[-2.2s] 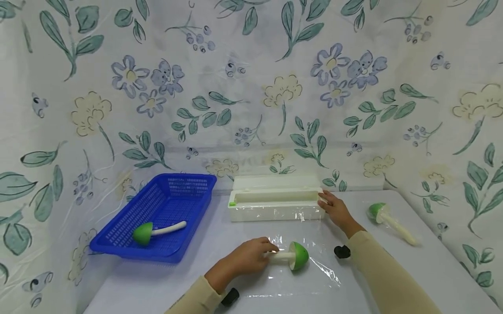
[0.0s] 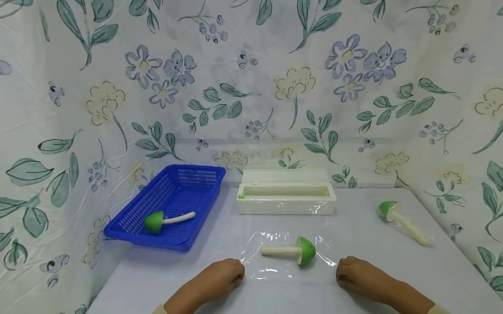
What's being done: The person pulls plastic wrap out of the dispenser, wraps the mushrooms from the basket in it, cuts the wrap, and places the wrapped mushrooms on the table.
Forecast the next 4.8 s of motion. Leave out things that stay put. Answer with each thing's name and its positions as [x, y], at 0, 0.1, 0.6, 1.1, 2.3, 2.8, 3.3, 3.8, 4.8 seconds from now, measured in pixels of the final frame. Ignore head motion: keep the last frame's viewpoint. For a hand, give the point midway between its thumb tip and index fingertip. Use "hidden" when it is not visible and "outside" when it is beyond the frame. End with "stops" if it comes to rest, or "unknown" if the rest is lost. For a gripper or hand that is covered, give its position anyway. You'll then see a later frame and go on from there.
green-capped toy mushroom: [296, 251] [296, 251] [295, 247] [294, 245] [295, 241] [294, 229] [295, 219] stops
clear plastic wrap sheet: [289, 254] [289, 253] [289, 238] [288, 235] [285, 232] [286, 224] [287, 218] stops
left hand: [228, 278] [228, 275] [230, 243] [232, 242] [239, 243] [240, 230] [243, 219] stops
right hand: [323, 280] [323, 279] [321, 256] [317, 241] [306, 243] [306, 230] [306, 217] [306, 211] [301, 218]

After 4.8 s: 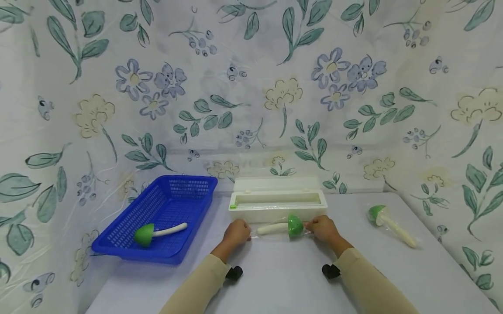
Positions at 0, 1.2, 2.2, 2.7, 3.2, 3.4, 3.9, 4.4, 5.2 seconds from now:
clear plastic wrap sheet: [279, 225] [276, 226] [263, 227] [250, 226] [240, 225] stops
left hand: [235, 231] [217, 205] [227, 201] stops
right hand: [293, 226] [302, 213] [269, 209] [253, 215] [232, 205] [224, 205] [221, 209] [222, 211] [226, 209]

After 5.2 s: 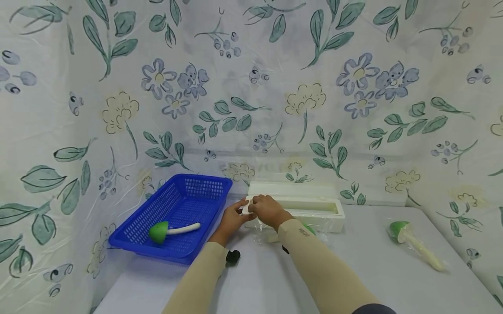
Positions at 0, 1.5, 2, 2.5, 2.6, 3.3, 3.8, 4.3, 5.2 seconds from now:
green-capped toy mushroom: [305, 231] [305, 231] [305, 231] [305, 231] [305, 231] [305, 231] [305, 231] [305, 231] [303, 246]
clear plastic wrap sheet: [265, 233] [265, 233] [265, 233] [265, 233] [265, 233] [265, 233] [265, 233] [303, 248] [302, 251]
small green slide cutter: [251, 209] [275, 211] [299, 212] [324, 214] [331, 214] [339, 215] [337, 215] [342, 214] [342, 214]
left hand: [240, 206] [239, 206] [240, 206] [240, 206] [240, 206] [240, 206] [241, 205] [246, 221] [263, 248]
right hand: [240, 212] [261, 212] [285, 213] [309, 214] [316, 215] [320, 215] [315, 219] [307, 226] [296, 232]

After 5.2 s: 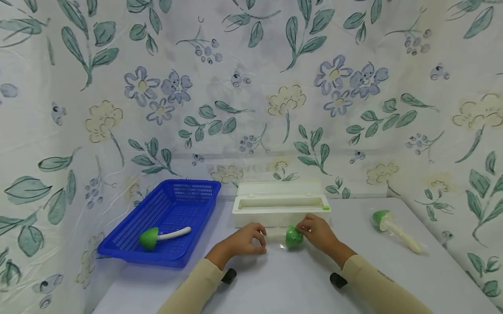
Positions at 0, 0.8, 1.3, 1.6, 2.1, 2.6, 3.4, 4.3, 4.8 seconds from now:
green-capped toy mushroom: [286, 237] [286, 236] [285, 235] [288, 232] [292, 232] [296, 227] [292, 224] [290, 227] [289, 228]
clear plastic wrap sheet: [280, 238] [283, 238] [283, 237] [286, 235] [287, 238] [292, 234] [291, 225] [290, 228] [288, 228]
left hand: [253, 246] [262, 236] [260, 240] [263, 240] [276, 232] [278, 233] [271, 227] [277, 238] [273, 235]
right hand: [284, 229] [285, 231] [285, 222] [283, 222] [279, 215] [285, 210] [281, 207] [277, 212] [275, 213]

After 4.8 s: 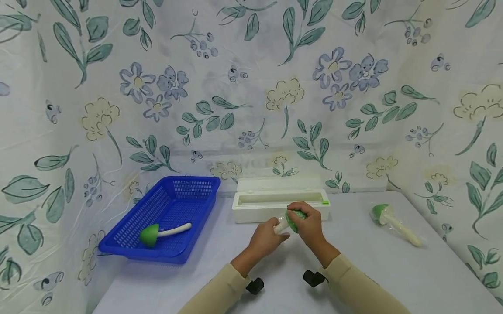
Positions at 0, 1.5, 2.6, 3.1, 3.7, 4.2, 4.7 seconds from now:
green-capped toy mushroom: [288, 223] [291, 218] [285, 202] [307, 209] [360, 216] [367, 223] [367, 223]
clear plastic wrap sheet: [286, 224] [290, 219] [285, 205] [307, 211] [361, 218] [368, 224] [368, 225]
left hand: [273, 230] [266, 231] [270, 225] [270, 233] [224, 210] stops
right hand: [274, 208] [289, 198] [280, 213] [296, 222] [350, 227] [361, 230] [358, 232]

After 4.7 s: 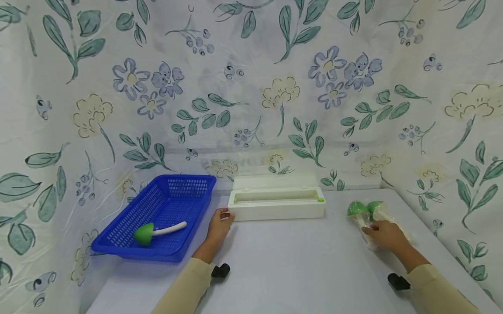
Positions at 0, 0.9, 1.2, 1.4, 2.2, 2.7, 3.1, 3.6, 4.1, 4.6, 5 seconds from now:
left hand: [219, 211] [215, 213] [216, 211] [216, 210] [237, 198] [243, 198] [244, 196] [236, 196] [233, 194] [231, 193] [228, 188]
right hand: [353, 229] [351, 213] [333, 211] [323, 209] [290, 198] [287, 197] [287, 196] [292, 196] [293, 194] [294, 191] [295, 187]

